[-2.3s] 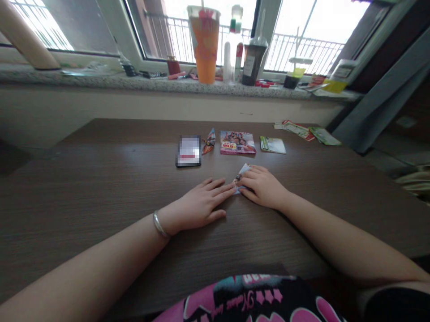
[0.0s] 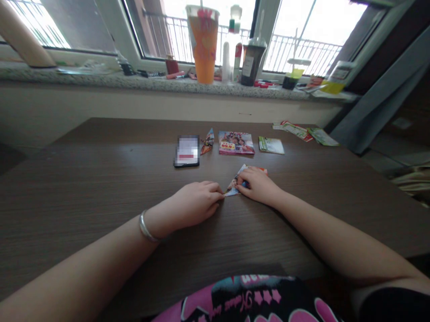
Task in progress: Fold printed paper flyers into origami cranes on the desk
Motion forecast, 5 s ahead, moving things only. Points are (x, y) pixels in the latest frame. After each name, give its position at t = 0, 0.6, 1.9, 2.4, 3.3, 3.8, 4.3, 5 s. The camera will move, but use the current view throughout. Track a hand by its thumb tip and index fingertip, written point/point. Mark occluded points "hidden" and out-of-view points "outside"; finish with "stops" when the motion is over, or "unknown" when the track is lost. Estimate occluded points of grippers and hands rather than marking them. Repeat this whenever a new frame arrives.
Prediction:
left hand: (219, 203)/(225, 201) (221, 202)/(226, 192) (220, 200)/(222, 197) (221, 199)/(220, 198) (220, 198)/(220, 197) (217, 198)/(217, 198) (208, 197)/(209, 201) (216, 201)/(229, 194)

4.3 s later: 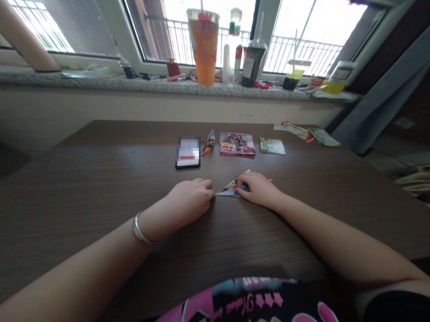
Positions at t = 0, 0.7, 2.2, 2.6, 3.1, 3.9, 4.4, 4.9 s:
colorful folded paper flyer: (238, 184) (237, 184) (240, 176) (240, 175) (239, 177) stops
left hand: (209, 199)/(210, 202) (217, 202)/(230, 195) (219, 207)/(225, 202) (219, 207)/(225, 204) (219, 207)/(223, 206) (217, 207)/(221, 207) stops
right hand: (236, 189)/(240, 190) (234, 189)/(236, 187) (234, 201)/(227, 198) (235, 201)/(226, 199) (240, 195)/(233, 197) (251, 189)/(247, 194) (261, 184)/(256, 192) (267, 181)/(261, 189)

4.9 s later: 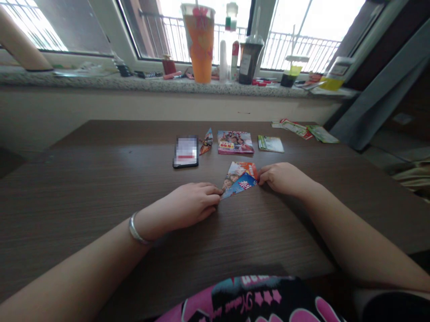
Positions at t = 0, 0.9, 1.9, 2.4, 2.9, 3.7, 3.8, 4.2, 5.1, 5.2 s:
colorful folded paper flyer: (240, 177) (230, 181) (226, 184) (225, 185) (228, 192) (227, 195) (227, 194) stops
left hand: (216, 208)/(218, 208) (219, 206)/(224, 198) (222, 213)/(224, 182) (219, 206)/(223, 186) (219, 198)/(216, 192) (213, 189)/(216, 167) (210, 181)/(212, 163) (210, 192)/(218, 188) (199, 194)/(198, 193) (197, 193)/(198, 192)
right hand: (267, 179)/(261, 187) (246, 183)/(241, 175) (239, 187)/(232, 174) (246, 174)/(238, 181) (242, 193)/(238, 186) (240, 201)/(227, 187) (239, 201)/(229, 186) (239, 197)/(231, 185) (247, 201)/(241, 190) (250, 199)/(242, 190)

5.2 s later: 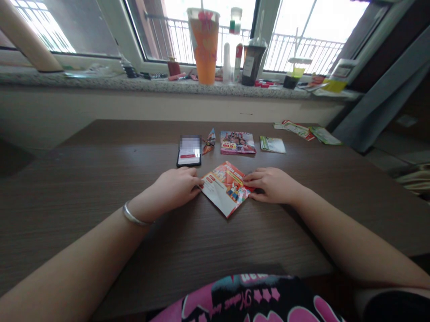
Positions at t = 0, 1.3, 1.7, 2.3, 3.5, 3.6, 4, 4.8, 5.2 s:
colorful folded paper flyer: (227, 188) (227, 176) (227, 174) (226, 175) stops
left hand: (200, 188)/(201, 188) (209, 180)/(201, 181) (210, 176)/(202, 168) (206, 178)/(205, 177) (211, 189)/(220, 191) (212, 191)/(220, 192) (216, 200)/(219, 198) (216, 198)/(223, 196) (219, 200)/(224, 201)
right hand: (250, 196)/(243, 187) (248, 178)/(246, 176) (241, 177)/(243, 165) (246, 179)/(240, 171) (245, 187)/(240, 187) (244, 189)/(238, 188) (240, 191)/(236, 191) (240, 194)/(236, 194) (237, 196)/(235, 198)

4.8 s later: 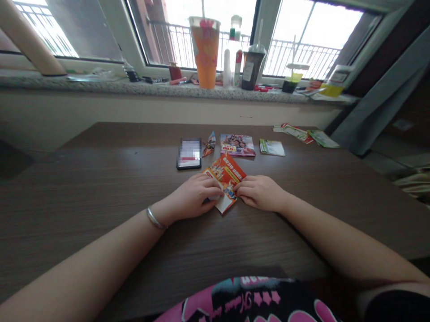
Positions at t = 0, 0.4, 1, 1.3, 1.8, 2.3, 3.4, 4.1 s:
left hand: (217, 201)/(223, 199) (219, 203)/(225, 204) (223, 193)/(220, 199) (220, 190)/(217, 196) (216, 189)/(213, 195) (214, 188)/(210, 192) (217, 190)/(222, 188) (216, 192)/(225, 186)
right hand: (240, 198)/(236, 197) (237, 200)/(235, 201) (236, 194)/(234, 196) (238, 193)/(236, 193) (239, 191)/(237, 191) (237, 192)/(232, 191) (237, 189)/(231, 187) (237, 188)/(234, 186)

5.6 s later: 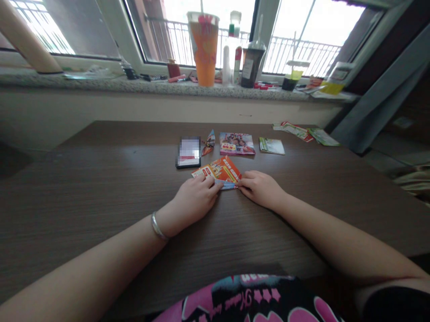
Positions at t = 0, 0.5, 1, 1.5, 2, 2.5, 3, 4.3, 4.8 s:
left hand: (218, 194)/(222, 187) (220, 196)/(223, 186) (224, 201)/(230, 187) (225, 201)/(232, 188) (224, 200)/(232, 189) stops
right hand: (239, 187)/(238, 188) (239, 187)/(237, 188) (240, 188)/(237, 188) (240, 190)/(236, 188) (239, 192)/(236, 191) (239, 192)/(235, 190) (240, 190)/(236, 191) (249, 186)/(244, 190) (254, 185)/(251, 190)

